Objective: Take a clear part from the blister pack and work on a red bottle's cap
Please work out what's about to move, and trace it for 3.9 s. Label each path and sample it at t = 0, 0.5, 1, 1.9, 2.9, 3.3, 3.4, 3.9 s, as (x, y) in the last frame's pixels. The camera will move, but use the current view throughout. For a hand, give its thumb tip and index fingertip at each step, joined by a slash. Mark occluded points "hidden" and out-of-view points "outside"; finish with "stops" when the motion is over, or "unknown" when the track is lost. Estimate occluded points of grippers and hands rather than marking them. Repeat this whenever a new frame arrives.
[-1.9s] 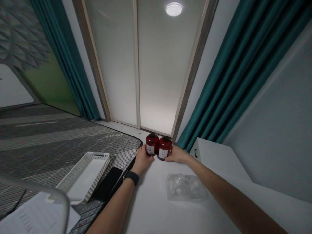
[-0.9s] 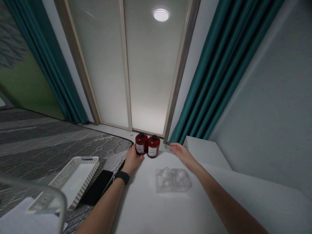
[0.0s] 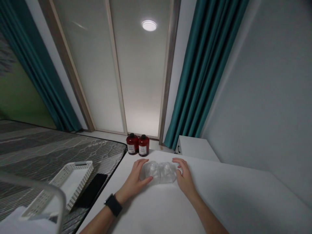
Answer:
clear square dispenser bottle: (151, 173) (149, 173) (152, 174) (128, 161) (127, 160) stops
clear square dispenser bottle: (168, 173) (157, 171) (167, 174) (141, 162) (138, 160) stops
left hand: (150, 176)/(149, 161) (152, 178)/(152, 166) (149, 180)/(151, 165) (127, 164)/(125, 153) unknown
right hand: (177, 171)/(172, 162) (155, 168)/(150, 164) (171, 171)/(170, 160) (139, 169)/(143, 155) (137, 164)/(139, 153) (137, 164)/(140, 153) (137, 165)/(140, 152) (149, 166)/(154, 150)

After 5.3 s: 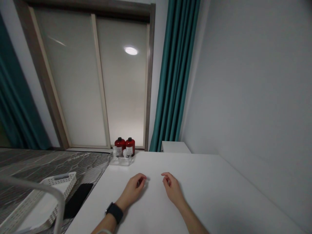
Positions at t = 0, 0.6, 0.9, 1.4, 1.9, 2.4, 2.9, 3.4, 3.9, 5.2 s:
clear square dispenser bottle: (126, 160) (126, 160) (126, 160) (126, 160) (126, 160) (126, 160) (126, 160) (126, 164) (128, 164) (157, 185)
clear pump head with tube: (125, 153) (125, 153) (125, 153) (125, 153) (125, 153) (125, 153) (125, 153) (125, 158) (130, 159) (158, 177)
left hand: (145, 179)/(147, 181) (146, 180)/(148, 181) (146, 180)/(148, 182) (146, 181)/(148, 182) (146, 180)/(148, 183) (133, 171)/(135, 170) (125, 168)/(123, 163) (124, 169)/(124, 164) (126, 167)/(124, 161) (154, 189)/(156, 176)
right hand: (165, 178)/(161, 176) (164, 179)/(161, 176) (164, 179)/(161, 177) (164, 178)/(160, 176) (164, 179)/(161, 176) (159, 177)/(155, 175) (136, 165)/(134, 159) (128, 162)/(130, 155) (131, 164)/(133, 157) (165, 193)/(163, 178)

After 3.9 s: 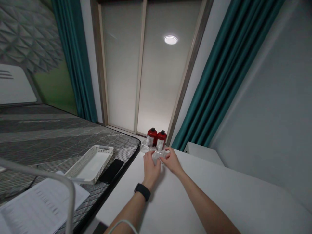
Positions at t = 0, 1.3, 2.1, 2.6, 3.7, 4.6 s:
clear square dispenser bottle: (159, 157) (195, 194) (193, 183) stops
clear pump head with tube: (163, 153) (199, 187) (193, 175) (193, 174) (196, 176) (197, 176)
left hand: (156, 159)/(155, 152) (187, 195)/(190, 181) (190, 178)/(193, 176) (190, 179)/(192, 177) (188, 191)/(187, 176) (188, 194)/(186, 177)
right hand: (161, 156)/(163, 150) (199, 205)/(198, 187) (190, 193)/(191, 170) (189, 196)/(191, 172) (192, 189)/(195, 170) (196, 189)/(198, 172)

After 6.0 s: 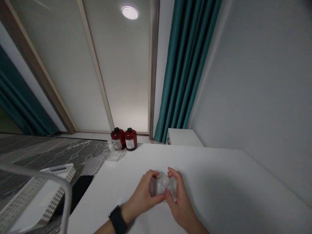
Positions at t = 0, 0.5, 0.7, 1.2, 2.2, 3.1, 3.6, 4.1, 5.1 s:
clear pump head with tube: (165, 181) (166, 181) (166, 181) (166, 181) (184, 175) (182, 172) (178, 169) (192, 166) (196, 171)
right hand: (168, 189)/(168, 171) (168, 189)/(170, 171) (168, 189)/(170, 171) (167, 189)/(167, 172) (179, 176)/(183, 169) (181, 171)/(181, 163) (178, 169)/(176, 162) (188, 168)/(190, 163) (195, 176)/(189, 167)

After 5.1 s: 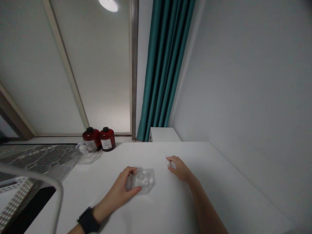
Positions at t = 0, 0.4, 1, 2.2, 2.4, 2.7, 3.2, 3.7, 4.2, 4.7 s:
clear square dispenser bottle: (142, 181) (142, 180) (142, 181) (109, 177) (113, 178) (114, 178) (140, 178) stops
left hand: (136, 186)/(137, 173) (137, 186)/(138, 173) (137, 193)/(139, 171) (107, 184)/(107, 165) (111, 186)/(112, 167) (113, 185)/(115, 166) (117, 186)/(123, 171) (106, 170)/(111, 167) (96, 167)/(101, 165) (96, 169)/(102, 168)
right hand: (170, 167)/(165, 160) (173, 167)/(169, 160) (168, 162)/(164, 155) (124, 161)/(121, 158) (121, 157)/(118, 156) (123, 176)/(121, 161) (148, 187)/(144, 163) (152, 164)/(149, 154) (123, 147)/(119, 140) (101, 139)/(101, 129)

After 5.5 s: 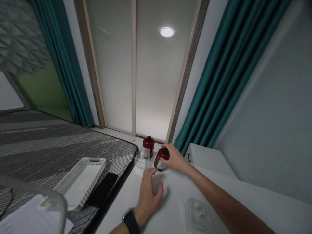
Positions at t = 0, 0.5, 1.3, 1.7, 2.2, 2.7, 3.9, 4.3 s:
clear square dispenser bottle: (199, 216) (199, 216) (199, 216) (201, 218) (208, 205) (208, 203) (214, 206) (214, 206)
red bottle with black cap: (161, 159) (166, 182) (165, 188) (167, 192) (170, 196) (172, 197) stops
left hand: (158, 182)/(158, 171) (170, 194)/(162, 171) (170, 195)/(161, 173) (172, 200)/(165, 176) (174, 204)/(168, 179) (175, 207)/(171, 180) (180, 213)/(174, 182) (179, 213)/(175, 183)
right hand: (162, 158)/(160, 147) (167, 182)/(169, 171) (196, 202)/(192, 188) (201, 220)/(202, 193) (206, 209)/(214, 184) (206, 209)/(211, 186) (171, 193)/(173, 190) (171, 192)/(171, 190)

